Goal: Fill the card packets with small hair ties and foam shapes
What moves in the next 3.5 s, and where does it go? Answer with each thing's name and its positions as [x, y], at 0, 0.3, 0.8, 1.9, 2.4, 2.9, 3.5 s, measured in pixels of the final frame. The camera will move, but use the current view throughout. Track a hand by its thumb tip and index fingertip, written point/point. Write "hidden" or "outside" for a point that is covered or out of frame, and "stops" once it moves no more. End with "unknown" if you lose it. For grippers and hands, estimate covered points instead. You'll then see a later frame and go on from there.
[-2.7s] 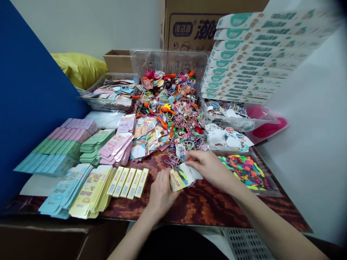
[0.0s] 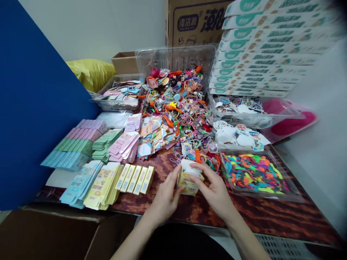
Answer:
yellow card packet with white flap: [189, 181] [186, 181] [182, 189] [181, 189] [181, 188] [180, 186] [182, 193]
left hand: [181, 186]/[180, 165] [179, 186]/[177, 165] [171, 196]/[178, 177] [172, 193]/[176, 176] [173, 190]/[175, 172] [173, 188]/[171, 169] [175, 190]/[173, 175]
right hand: [192, 175]/[189, 168] [192, 174]/[188, 174] [185, 183]/[191, 189] [185, 182]/[188, 190] [187, 179]/[188, 189] [186, 177]/[186, 172] [183, 180]/[181, 181]

